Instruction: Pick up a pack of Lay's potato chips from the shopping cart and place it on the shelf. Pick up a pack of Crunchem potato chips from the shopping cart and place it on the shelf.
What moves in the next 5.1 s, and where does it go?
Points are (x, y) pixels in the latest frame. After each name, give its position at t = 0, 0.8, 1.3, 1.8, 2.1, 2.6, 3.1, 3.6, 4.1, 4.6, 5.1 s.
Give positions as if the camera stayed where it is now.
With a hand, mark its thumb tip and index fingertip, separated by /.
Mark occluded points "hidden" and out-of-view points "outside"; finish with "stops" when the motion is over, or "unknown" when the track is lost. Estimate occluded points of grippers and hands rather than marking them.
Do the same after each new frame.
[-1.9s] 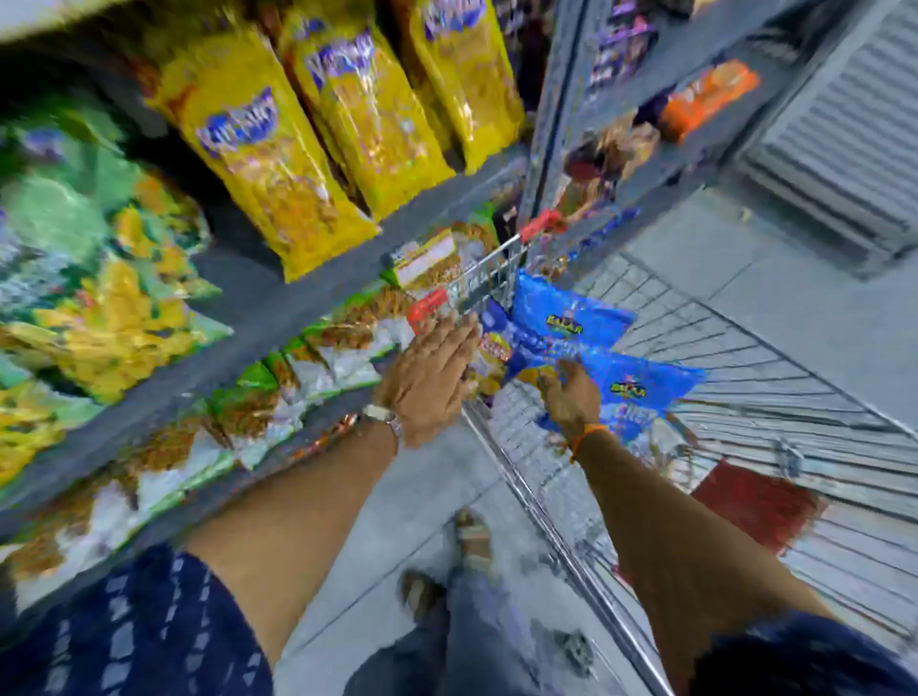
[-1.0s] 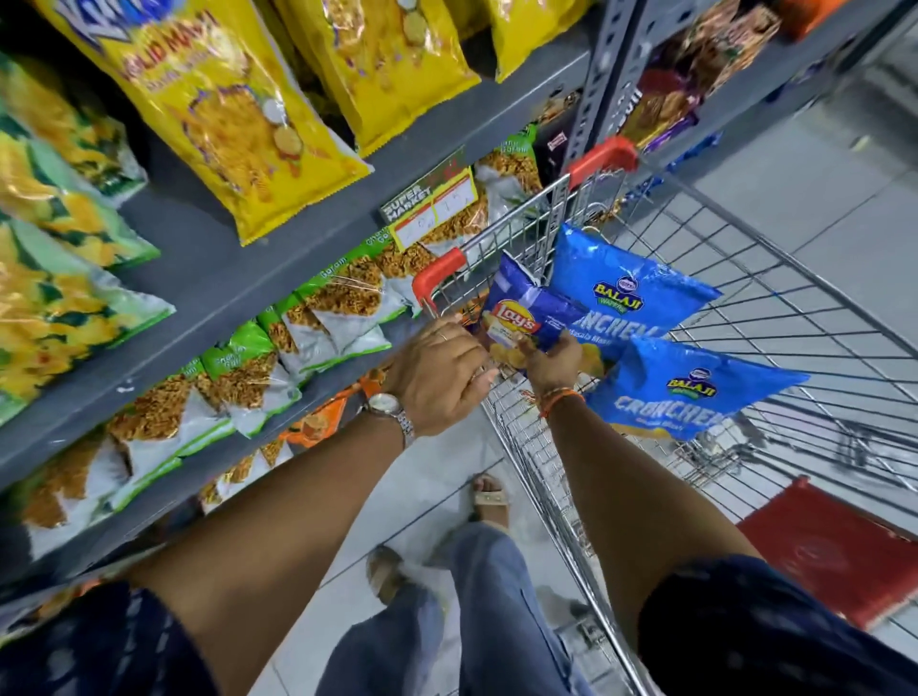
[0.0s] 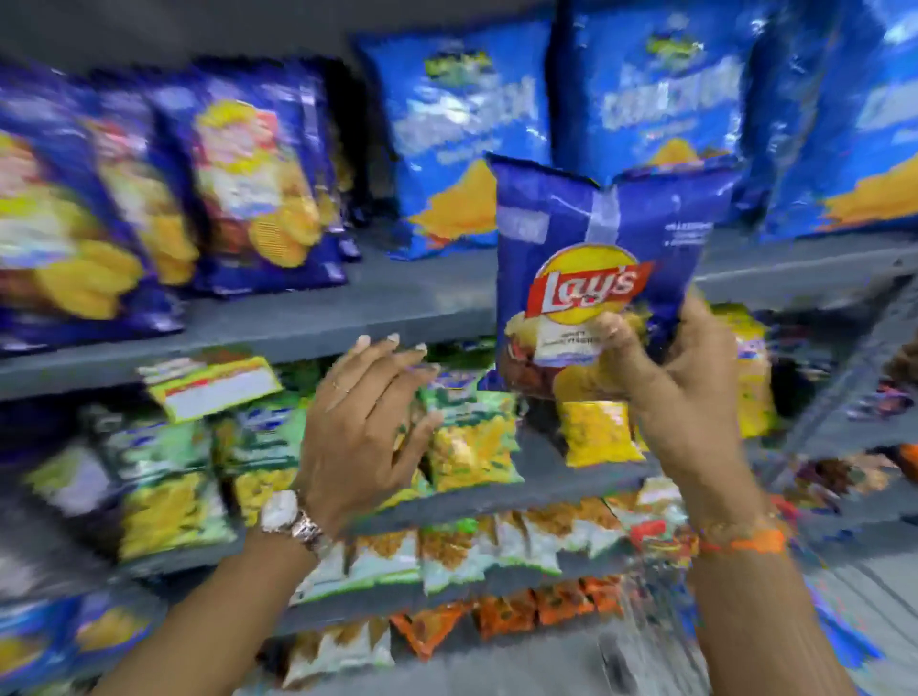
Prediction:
dark blue Lay's chips pack: (595, 280) (255, 199) (255, 201) (252, 216) stops
blue Balaji Crunchem chips pack: (839, 636) (839, 636) (839, 636) (839, 636) (839, 636) (839, 636) outside outside (881, 486) (652, 173) (499, 151)
left hand: (432, 401)/(427, 366) (148, 363)/(161, 337) (156, 368)/(160, 338) (471, 438)/(477, 392) (691, 600)/(694, 564) outside outside outside (653, 521)/(650, 487) (434, 348)/(413, 304) (416, 341)/(402, 304)
right hand: (603, 306)/(611, 286) (258, 208)/(277, 199) (267, 195)/(310, 198) (595, 299)/(601, 290) (815, 539)/(828, 540) outside outside outside (844, 523)/(863, 498) (671, 203)/(684, 164) (514, 160)/(533, 150)

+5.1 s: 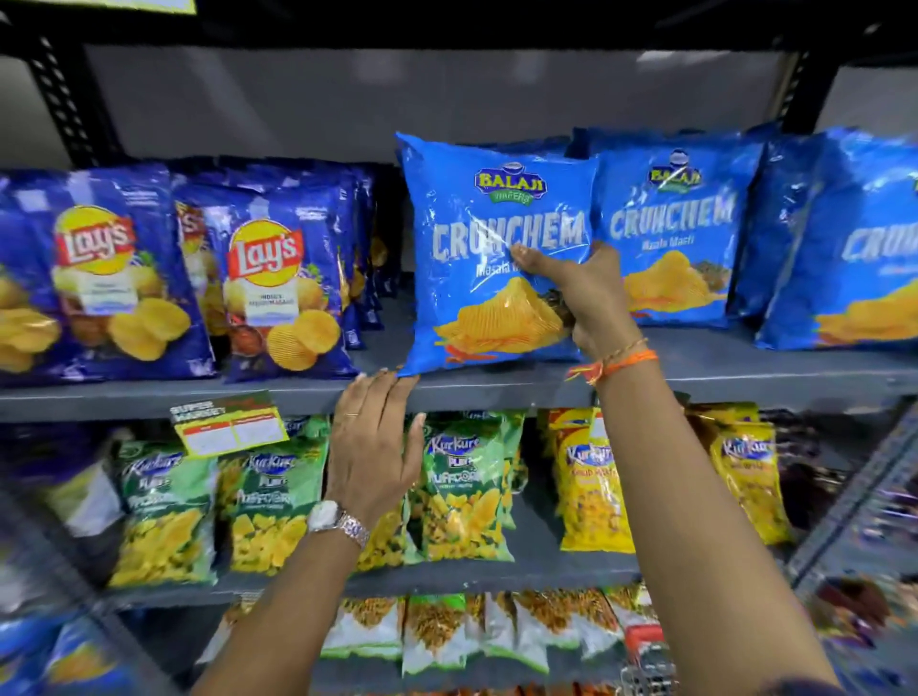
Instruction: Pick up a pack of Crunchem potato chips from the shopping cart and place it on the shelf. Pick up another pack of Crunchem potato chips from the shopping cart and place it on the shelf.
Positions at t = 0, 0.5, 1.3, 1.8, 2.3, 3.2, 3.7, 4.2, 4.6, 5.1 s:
blue Balaji Crunchem chips pack: outside outside outside outside outside outside outside (685, 236) (677, 257) (682, 258)
left hand: (413, 408)/(404, 372) (408, 404)/(405, 372) (603, 515)/(607, 480) outside outside outside/(714, 672) (592, 444)/(581, 386) (530, 401)/(534, 365) stops
right hand: (513, 261)/(529, 254) (503, 262)/(522, 250) (775, 373)/(790, 368) outside outside outside (881, 458)/outside (717, 261)/(725, 242) (696, 299)/(725, 262) (701, 312)/(745, 249)

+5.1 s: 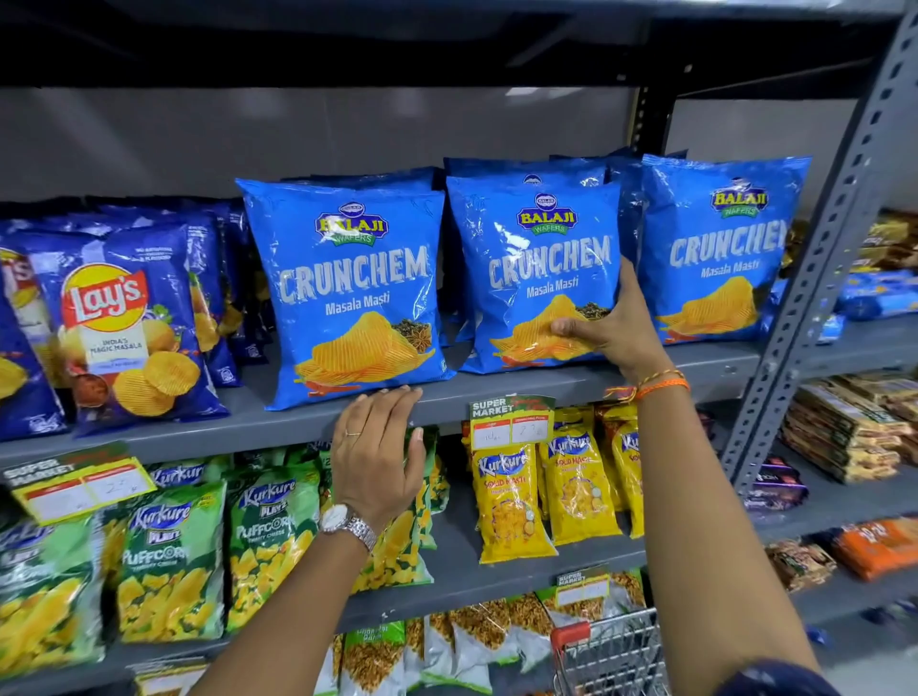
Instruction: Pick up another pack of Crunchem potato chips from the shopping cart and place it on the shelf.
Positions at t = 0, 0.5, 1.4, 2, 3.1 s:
blue Balaji Crunchem chips pack: (353, 291) (353, 291) (357, 281) (360, 282) (320, 286)
left hand: (414, 420)/(411, 384) (409, 431)/(407, 388) (328, 440)/(324, 408) (314, 447)/(311, 413) outside
right hand: (553, 321)/(592, 261) (555, 306)/(632, 253) (361, 324)/(420, 257) (359, 314)/(453, 252) (112, 395)/(177, 341)

